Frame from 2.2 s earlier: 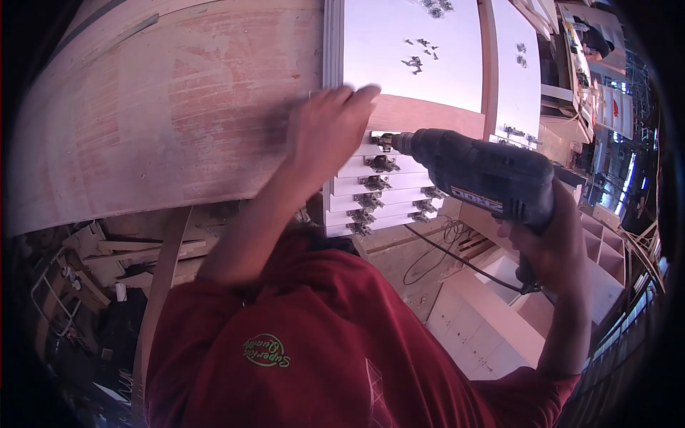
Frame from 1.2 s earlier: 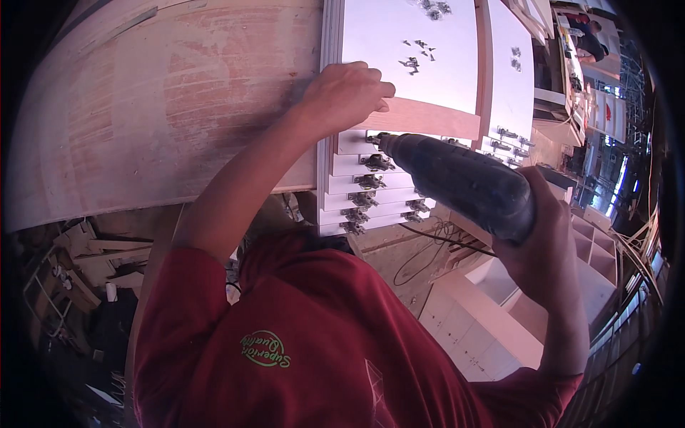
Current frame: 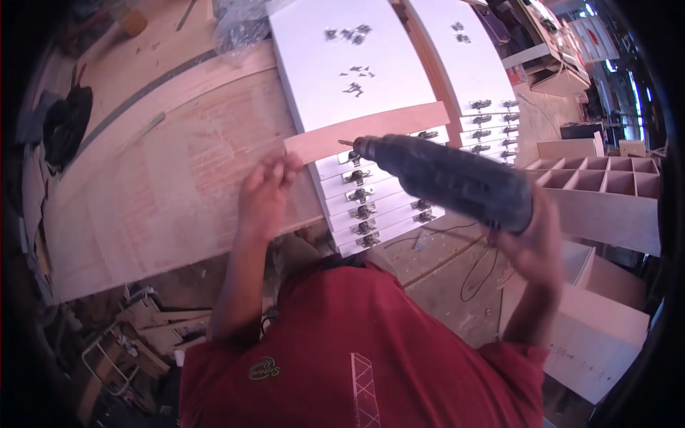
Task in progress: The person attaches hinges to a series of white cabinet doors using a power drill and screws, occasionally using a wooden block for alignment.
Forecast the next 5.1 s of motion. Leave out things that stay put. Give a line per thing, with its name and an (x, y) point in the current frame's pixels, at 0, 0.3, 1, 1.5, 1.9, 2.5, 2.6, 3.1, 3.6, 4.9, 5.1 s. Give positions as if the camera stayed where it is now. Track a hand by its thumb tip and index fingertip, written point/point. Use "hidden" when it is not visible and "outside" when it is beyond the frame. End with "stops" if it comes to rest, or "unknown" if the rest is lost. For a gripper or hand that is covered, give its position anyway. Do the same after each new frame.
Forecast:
dark corded power drill: (449, 180) (452, 229) (486, 233) (501, 222) (520, 191) (508, 165) (508, 165) (507, 163) (505, 171) (502, 168) (499, 165)
small metal screw: hidden hidden hidden (442, 187) (451, 159) (433, 152) (433, 153) (432, 152) (433, 153) hidden hidden
left hand: (281, 164)/(285, 151) (316, 197)/(317, 199) (396, 194)/(391, 194) (434, 175)/(434, 179) (453, 159)/(461, 161) (455, 161)/(462, 159) (454, 161)/(462, 160) (452, 161)/(461, 160) (457, 173)/(460, 186) (407, 128)/(402, 110) (407, 129)/(401, 111)
right hand: (489, 228)/(493, 178) (477, 268)/(478, 234) (496, 258)/(497, 233) (512, 252)/(511, 230) (537, 223)/(539, 200) (534, 182)/(529, 152) (533, 182)/(527, 152) (530, 182)/(526, 152) (529, 194)/(525, 160) (527, 182)/(523, 154) (525, 176)/(521, 150)

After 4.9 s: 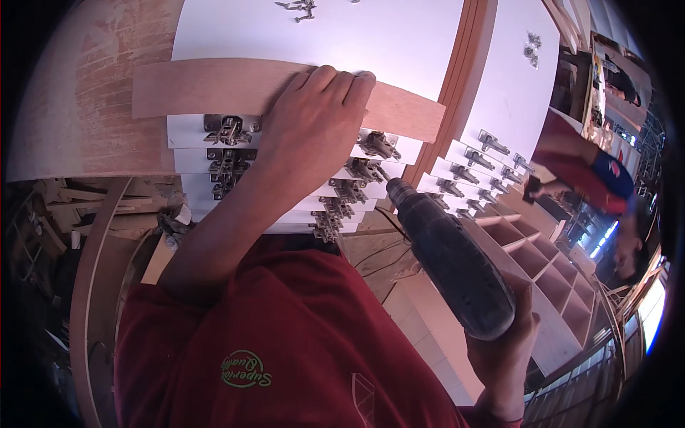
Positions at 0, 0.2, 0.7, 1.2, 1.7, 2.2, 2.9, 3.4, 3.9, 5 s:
dark corded power drill: (455, 262) (454, 256) (452, 252) (470, 263) (455, 276) (447, 274) (427, 290) (396, 297) (349, 299) (361, 307)
flat wooden alignment strip: (289, 88) (289, 88) (289, 88) (289, 88) (289, 88) (289, 88) (294, 80) (46, 104) (106, 70) hidden
left hand: (359, 111)/(368, 79) (358, 112)/(366, 79) (357, 113)/(367, 80) (358, 126)/(380, 110) (361, 123)/(377, 123) (374, 103)/(368, 99) (304, 94)/(316, 42) (87, 88)/(55, 69) (114, 27)/(113, 49) (232, 212)/(242, 205)
right hand: (470, 303)/(496, 275) (474, 296)/(497, 269) (487, 280)/(506, 245) (473, 307)/(502, 274) (454, 318)/(479, 288) (444, 317)/(468, 292) (420, 322)/(442, 300) (394, 329)/(411, 310) (341, 333)/(360, 309) (355, 345)/(373, 315)

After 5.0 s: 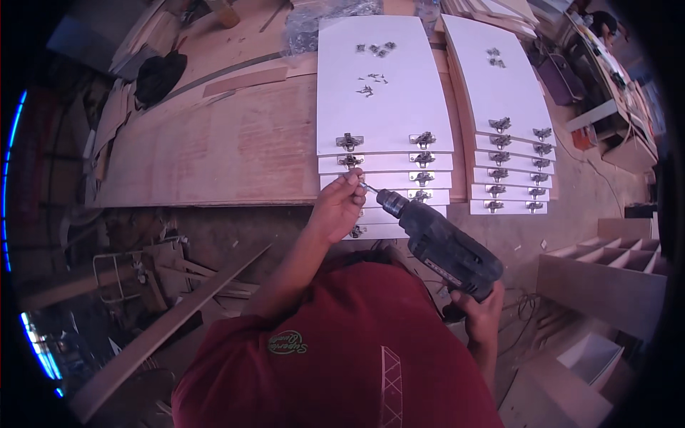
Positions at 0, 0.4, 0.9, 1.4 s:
dark corded power drill: (447, 249) (469, 250) (480, 249) (495, 203)
small metal screw: (359, 183) (391, 195) (413, 194) (420, 171)
left hand: (350, 174)/(356, 172) (382, 182)/(391, 189) (408, 180)/(415, 192) (413, 163)/(424, 167)
right hand: (452, 295)/(463, 266) (475, 290)/(485, 263) (487, 287)/(501, 257) (505, 240)/(523, 214)

